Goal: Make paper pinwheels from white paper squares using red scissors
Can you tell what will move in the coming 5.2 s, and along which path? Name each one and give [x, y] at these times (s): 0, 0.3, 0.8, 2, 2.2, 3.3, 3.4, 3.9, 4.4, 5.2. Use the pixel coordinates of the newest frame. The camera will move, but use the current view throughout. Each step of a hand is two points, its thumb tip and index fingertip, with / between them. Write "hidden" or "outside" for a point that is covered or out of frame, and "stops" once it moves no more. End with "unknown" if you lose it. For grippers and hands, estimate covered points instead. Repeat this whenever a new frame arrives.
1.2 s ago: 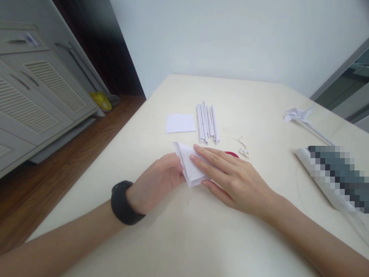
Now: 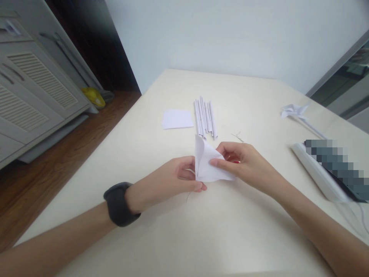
white paper square: [210, 163] [211, 158] [209, 156] [213, 155] [214, 155] [213, 154] [214, 156] [213, 155] [213, 154] [216, 149]
left hand: [206, 186]/[213, 173] [205, 176]/[208, 181] [205, 178]/[207, 181] [205, 174]/[205, 175] [203, 174]/[203, 176] [202, 172]/[202, 175] [202, 172]/[201, 175] [200, 169]/[203, 174] [197, 161]/[201, 168] [197, 159]/[199, 163]
right hand: [214, 163]/[220, 168] [216, 158]/[219, 161] [215, 157]/[214, 157] [211, 162]/[216, 167] [211, 164]/[218, 168] [209, 164]/[216, 164] [209, 165]/[218, 165] [210, 166]/[217, 167] [219, 149]/[223, 165] [220, 149]/[228, 160]

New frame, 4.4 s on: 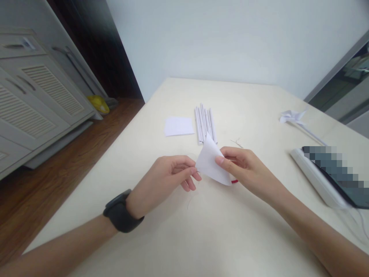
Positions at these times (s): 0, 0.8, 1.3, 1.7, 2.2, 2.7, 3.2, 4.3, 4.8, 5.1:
white paper square: [212, 162] [215, 157] [214, 158] [214, 158] [213, 158] [211, 158] [211, 159] [210, 155] stops
left hand: [197, 168]/[201, 175] [197, 167]/[199, 171] [199, 166]/[199, 173] [199, 170]/[198, 172] [196, 168]/[197, 173] [195, 166]/[192, 173] stops
right hand: [217, 157]/[221, 172] [218, 157]/[226, 167] [216, 160]/[226, 170] [216, 159]/[226, 168] [215, 160]/[225, 170] [220, 154]/[226, 166] [221, 155]/[229, 168] [224, 153]/[227, 162] [225, 151]/[224, 159] [224, 152]/[222, 158]

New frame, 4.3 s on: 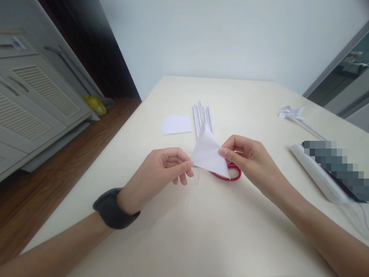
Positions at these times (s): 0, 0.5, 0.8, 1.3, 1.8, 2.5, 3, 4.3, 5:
white paper square: [208, 152] [207, 152] [207, 151] [207, 151] [208, 153] [208, 153] [206, 150] [204, 145] [202, 144]
left hand: [193, 163]/[190, 170] [193, 161]/[190, 170] [193, 161]/[190, 170] [194, 161]/[190, 168] [192, 161]/[189, 170] [192, 161]/[189, 169] [192, 160]/[189, 168] [188, 156]/[187, 164] [188, 154]/[186, 163]

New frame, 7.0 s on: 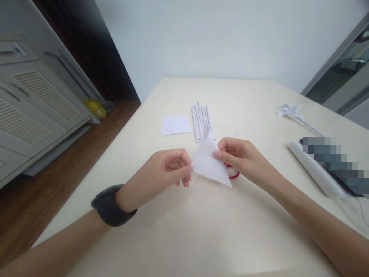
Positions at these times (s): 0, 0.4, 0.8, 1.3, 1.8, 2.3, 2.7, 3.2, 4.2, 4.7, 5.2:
white paper square: [209, 160] [212, 164] [205, 167] [202, 163] [200, 165] stops
left hand: [194, 167]/[189, 173] [198, 171]/[191, 178] [189, 159]/[185, 165] [189, 155]/[186, 160] [186, 152]/[184, 159] [185, 152]/[182, 151] [186, 153]/[184, 151] [186, 152]/[183, 150] [184, 153]/[183, 151] [188, 153]/[186, 149] [203, 180]/[213, 166]
right hand: [217, 152]/[224, 162] [216, 155]/[224, 163] [210, 167]/[209, 167] [209, 162]/[209, 172] [210, 159]/[223, 174] [204, 169]/[215, 186] [205, 166]/[216, 184] [206, 167]/[214, 185] [205, 168]/[214, 186] [207, 167]/[217, 187] [206, 169]/[214, 189]

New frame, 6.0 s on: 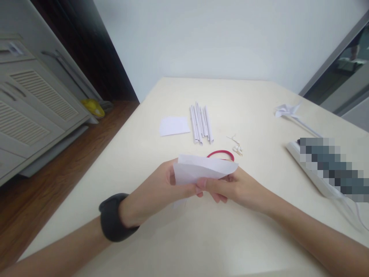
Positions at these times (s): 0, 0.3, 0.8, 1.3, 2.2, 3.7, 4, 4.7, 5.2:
white paper square: [198, 172] [197, 173] [190, 167] [194, 167] [217, 139] [202, 157] [203, 160] [196, 170] [196, 175]
left hand: [211, 188]/[218, 191] [204, 186]/[207, 182] [199, 180]/[201, 171] [198, 183]/[200, 177] [191, 172]/[184, 168] [190, 160]/[196, 161] [197, 165]/[203, 162] [191, 159]/[192, 173] [193, 162]/[191, 177]
right hand: [199, 184]/[202, 197] [202, 180]/[218, 198] [217, 158]/[239, 179] [198, 179]/[218, 208] [227, 147]/[249, 179] [200, 185]/[205, 207] [201, 185]/[206, 207] [242, 266]/outside unknown

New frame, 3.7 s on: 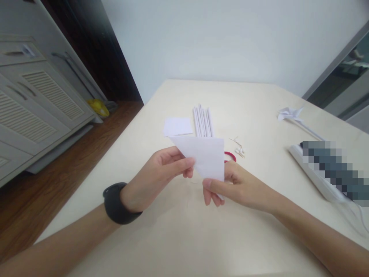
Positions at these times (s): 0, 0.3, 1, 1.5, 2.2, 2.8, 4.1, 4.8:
white paper square: [206, 158] [207, 161] [199, 169] [200, 175] [201, 177] [194, 207] [205, 186] [224, 172]
left hand: [195, 160]/[200, 161] [201, 165]/[207, 163] [195, 160]/[196, 173] [197, 163]/[195, 177] [198, 165]/[194, 178] [203, 174]/[197, 182] [204, 168]/[194, 184] [203, 169]/[199, 180]
right hand: [204, 184]/[208, 206] [205, 185]/[209, 206] [245, 258]/outside outside [219, 150]/[224, 161] [202, 183]/[215, 187] [221, 150]/[232, 170] [237, 136]/[251, 157]

